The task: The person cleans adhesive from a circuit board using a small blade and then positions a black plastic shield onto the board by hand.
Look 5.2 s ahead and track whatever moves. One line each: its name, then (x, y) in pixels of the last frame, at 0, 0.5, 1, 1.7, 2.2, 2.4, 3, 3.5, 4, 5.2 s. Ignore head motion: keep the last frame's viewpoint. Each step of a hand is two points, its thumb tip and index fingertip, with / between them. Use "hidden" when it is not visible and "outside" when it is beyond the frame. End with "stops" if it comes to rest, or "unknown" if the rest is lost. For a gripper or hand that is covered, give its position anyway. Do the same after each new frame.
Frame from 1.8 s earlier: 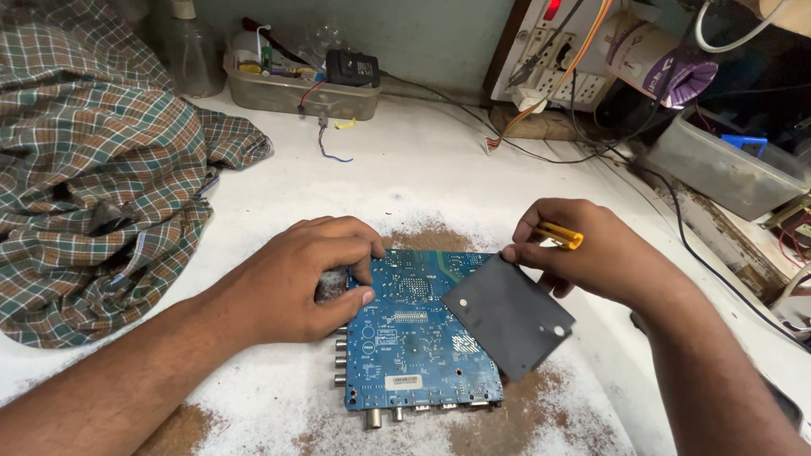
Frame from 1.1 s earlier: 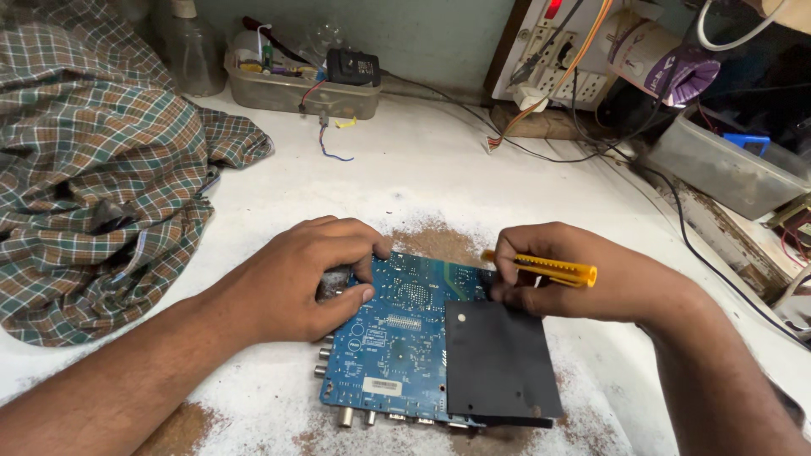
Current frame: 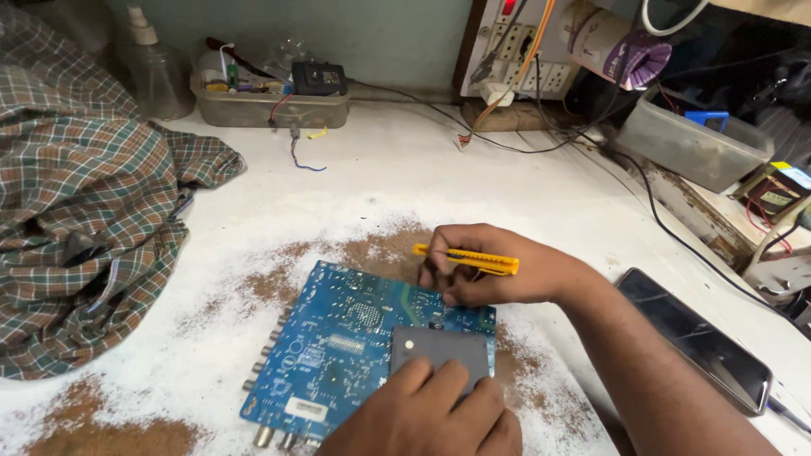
blue circuit board: (367, 355) (364, 357) (355, 345) (354, 341) (356, 347) (357, 345) (356, 347) (363, 353) (384, 265) (380, 248)
black plastic shield: (438, 374) (419, 384) (408, 379) (402, 379) (399, 392) (393, 395) (392, 390) (357, 376) (378, 284) (378, 271)
yellow utility knife: (468, 258) (456, 266) (454, 263) (450, 263) (450, 265) (449, 267) (450, 267) (451, 267) (520, 194) (511, 201)
left hand: (507, 449)/(493, 422) (485, 445)/(451, 451) outside/(429, 448) outside (380, 389)/(357, 376) (374, 395)/(313, 364) outside/(376, 323) (315, 447)/(334, 322) (357, 260)/(322, 207) (355, 267)/(339, 210)
right hand: (451, 299)/(447, 278) (441, 300)/(441, 284) (432, 296)/(436, 281) (428, 297)/(436, 282) (426, 299)/(433, 285) (429, 300)/(434, 285) (428, 302)/(434, 287) (427, 298)/(434, 285) (469, 199)/(500, 191) (446, 201)/(492, 184)

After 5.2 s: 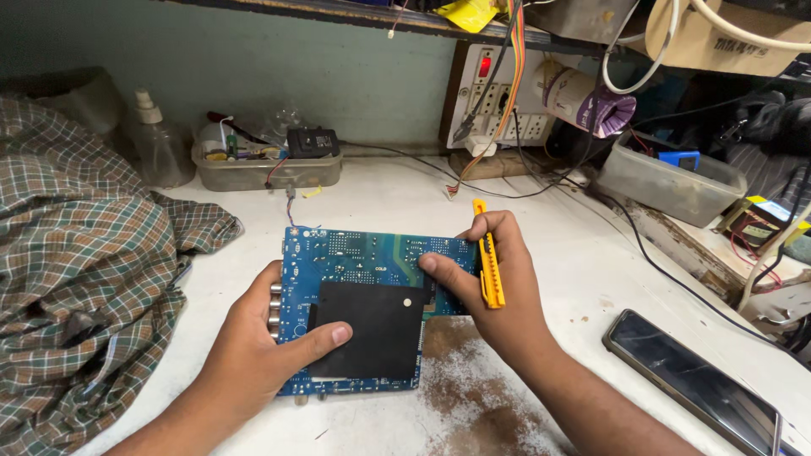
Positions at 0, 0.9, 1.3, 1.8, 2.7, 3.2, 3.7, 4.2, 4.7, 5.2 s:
left hand: (344, 329)/(328, 272) (340, 321)/(324, 273) (339, 317)/(324, 272) (335, 315)/(322, 270) (335, 315)/(322, 267) (331, 311)/(317, 270) (331, 303)/(318, 264) (331, 309)/(320, 265) stops
right hand: (427, 260)/(469, 241) (462, 241)/(469, 241) (458, 243)/(465, 240) (459, 242)/(466, 240) (450, 252)/(464, 239) (448, 252)/(458, 239) (445, 254)/(456, 241) (447, 269)/(458, 238) (453, 282)/(459, 239) (450, 280)/(458, 239)

